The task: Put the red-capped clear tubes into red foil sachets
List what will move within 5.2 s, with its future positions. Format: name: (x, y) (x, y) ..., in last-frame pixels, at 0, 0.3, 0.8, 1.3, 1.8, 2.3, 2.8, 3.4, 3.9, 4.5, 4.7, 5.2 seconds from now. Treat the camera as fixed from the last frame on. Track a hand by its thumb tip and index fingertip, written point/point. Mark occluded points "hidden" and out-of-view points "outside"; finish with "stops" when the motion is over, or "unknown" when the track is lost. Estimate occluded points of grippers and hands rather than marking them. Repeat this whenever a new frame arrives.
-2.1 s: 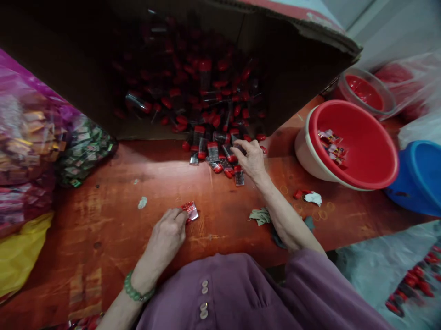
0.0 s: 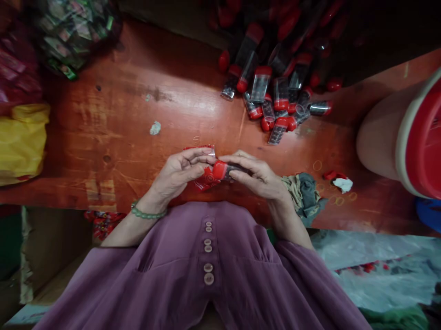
red-capped clear tube: (227, 171) (223, 174) (231, 169) (231, 162) (233, 164) (238, 159) (233, 168) (225, 172) (221, 163) (219, 162) (217, 161) (211, 168)
red foil sachet: (207, 178) (206, 189) (204, 182) (210, 172) (208, 171) (213, 168) (210, 169) (209, 170) (201, 158) (205, 154) (201, 152) (185, 156)
left hand: (211, 168)/(214, 151) (216, 180)/(218, 171) (209, 170)/(205, 166) (211, 163)/(214, 161) (212, 168)/(214, 161) (213, 173)/(208, 174) (213, 174)/(205, 172) (214, 175)/(211, 173) (214, 166)/(215, 165) (219, 164)/(220, 167) (212, 161)/(214, 164) (209, 159)/(214, 153)
right hand: (229, 174)/(214, 161) (226, 176)/(214, 163) (232, 178)/(225, 162) (217, 171)/(221, 162) (213, 167)/(226, 162) (225, 168)/(228, 159) (229, 180)/(217, 159) (219, 178)/(210, 172) (220, 158)/(220, 164) (222, 159)/(220, 155) (222, 159)/(218, 152) (210, 173)/(218, 164)

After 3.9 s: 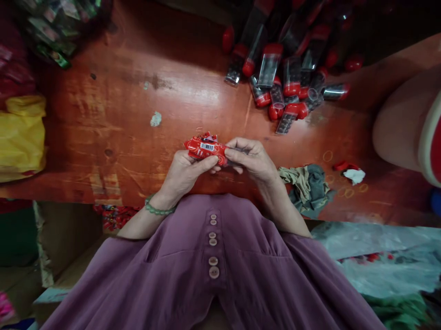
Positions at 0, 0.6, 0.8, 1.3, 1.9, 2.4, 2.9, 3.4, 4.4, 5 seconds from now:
red-capped clear tube: (227, 155) (224, 154) (222, 153) (215, 160) (205, 153) (190, 165) hidden hidden hidden hidden
red foil sachet: (205, 150) (209, 146) (204, 144) (188, 148) (187, 136) (180, 159) hidden hidden hidden hidden
red-capped clear tube: (287, 118) (287, 118) (287, 118) (287, 118) (287, 118) (287, 118) (287, 118) (287, 118) (270, 135) (245, 154)
stack of red foil sachets: (205, 138) (205, 138) (205, 138) (205, 138) (205, 138) (205, 138) (199, 148) (209, 144) (208, 148) (208, 148)
left hand: (219, 158)/(220, 157) (224, 156)/(225, 160) (217, 153)/(219, 156) (214, 150)/(218, 145) (194, 142)/(205, 145) (190, 167)/(195, 165) unknown
right hand: (225, 150)/(225, 156) (227, 151)/(224, 146) (228, 150)/(223, 143) (215, 166)/(223, 156) (205, 162)/(212, 150) (186, 180)/(191, 159) (213, 157)/(206, 147) (213, 158)/(211, 158) (266, 138)/(269, 120) (243, 156)/(238, 141)

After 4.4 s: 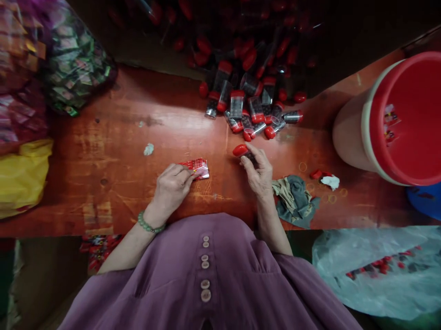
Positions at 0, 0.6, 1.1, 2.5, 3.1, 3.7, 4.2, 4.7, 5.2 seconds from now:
red-capped clear tube: (245, 154) (226, 171) (220, 180) (214, 194) (213, 190) (219, 187) (213, 189) (209, 188) (211, 192)
red foil sachet: hidden hidden (197, 174) (196, 187) (195, 183) (195, 183) (195, 188) (194, 188) (199, 191)
left hand: (194, 173)/(193, 176) (193, 174)/(192, 176) (191, 176)/(193, 179) (188, 189)/(193, 189) (188, 187)/(192, 189) (191, 186)/(193, 186) (192, 189)/(194, 191) (196, 192)/(197, 185) (200, 195)/(201, 190)
right hand: (242, 157)/(242, 142) (224, 173)/(219, 161) (219, 176)/(211, 170) (212, 188)/(200, 178) (212, 184)/(200, 178) (215, 182)/(202, 177) (209, 184)/(199, 183) (206, 182)/(199, 182) (206, 185)/(200, 186)

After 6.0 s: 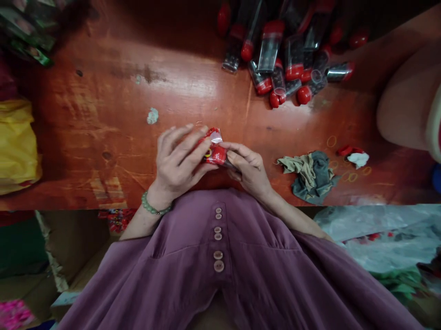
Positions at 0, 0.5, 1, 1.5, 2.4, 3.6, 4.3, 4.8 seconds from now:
red-capped clear tube: (228, 161) (215, 153) (216, 148) (218, 148) (212, 147) (205, 141) (204, 142) (183, 164)
red foil sachet: (213, 154) (183, 143) (185, 137) (188, 140) (182, 148) (168, 123) (175, 130) (171, 160)
left hand: (216, 169)/(211, 146) (199, 145)/(202, 147) (204, 141)/(204, 142) (206, 143)/(206, 136) (197, 144)/(200, 138) (191, 127)/(193, 130) (191, 132)/(202, 129) (189, 168)/(198, 158)
right hand: (226, 152)/(219, 147) (208, 162)/(206, 138) (210, 153)/(207, 134) (206, 160)/(209, 130) (206, 158)/(198, 138) (201, 147)/(201, 132) (198, 152)/(211, 142) (180, 187)/(203, 168)

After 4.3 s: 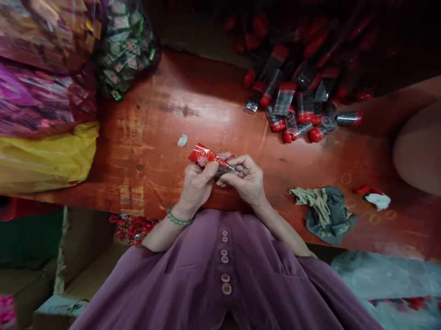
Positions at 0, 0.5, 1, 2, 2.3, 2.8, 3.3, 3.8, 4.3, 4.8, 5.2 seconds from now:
red-capped clear tube: (225, 169) (204, 184) hidden hidden hidden hidden hidden hidden hidden hidden hidden
red foil sachet: (203, 157) (195, 179) hidden hidden hidden hidden hidden hidden hidden hidden hidden
red-capped clear tube: (296, 133) (296, 133) (296, 133) (299, 132) (295, 133) (275, 148) (263, 161) (282, 161) (278, 170) (272, 180) (272, 193)
red foil sachet: hidden hidden hidden hidden (236, 169) (248, 172) (259, 175) (257, 187) (278, 194) hidden hidden
stack of red foil sachets: (225, 157) (225, 157) (221, 168) (226, 165) (228, 161) (225, 164) (222, 167) stops
left hand: (217, 160)/(224, 157) (210, 189)/(217, 181) (127, 238)/(121, 237) (233, 174)/(234, 170) (232, 173)/(233, 171) (250, 169)/(254, 171) (251, 174)/(268, 169) (258, 185)/(262, 187) (275, 194)/(280, 198) (265, 187)/(268, 191) (263, 195)/(263, 201)
right hand: (219, 176)/(229, 168) (199, 205)/(219, 190) (233, 185)/(229, 170) (308, 135)/(296, 129) (303, 135)/(299, 125) (278, 152)/(273, 148) (260, 164)/(252, 160) (272, 165)/(278, 146) (293, 161)/(278, 150) (284, 178)/(266, 171) (272, 180)/(256, 182)

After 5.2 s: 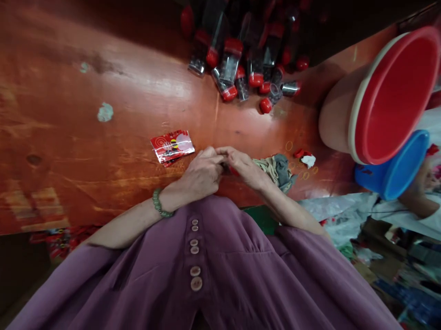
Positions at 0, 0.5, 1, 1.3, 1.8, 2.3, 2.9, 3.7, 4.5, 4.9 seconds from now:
red-capped clear tube: (229, 168) (228, 167) (227, 166) (234, 166) (237, 161) (241, 166) (218, 228) (203, 165) (205, 158) (203, 166)
red foil sachet: hidden hidden hidden (222, 172) (202, 163) (201, 164) (192, 171) (195, 180) (191, 174) (192, 190)
left hand: (222, 171)/(223, 177) (221, 169)/(223, 172) (220, 171)/(222, 176) (217, 174)/(222, 175) (208, 166)/(205, 170) (202, 166)/(203, 165) (196, 176)/(194, 174) (201, 182)/(200, 180) (201, 182)/(205, 184) (206, 190)/(204, 191)
right hand: (225, 153)/(212, 158) (212, 154)/(215, 154) (217, 148)/(216, 156) (257, 138)/(224, 148) (229, 162)/(226, 160) (232, 165)/(227, 151) (219, 238)/(205, 233) (193, 180)/(195, 163) (193, 161)/(211, 155) (189, 172)/(206, 162)

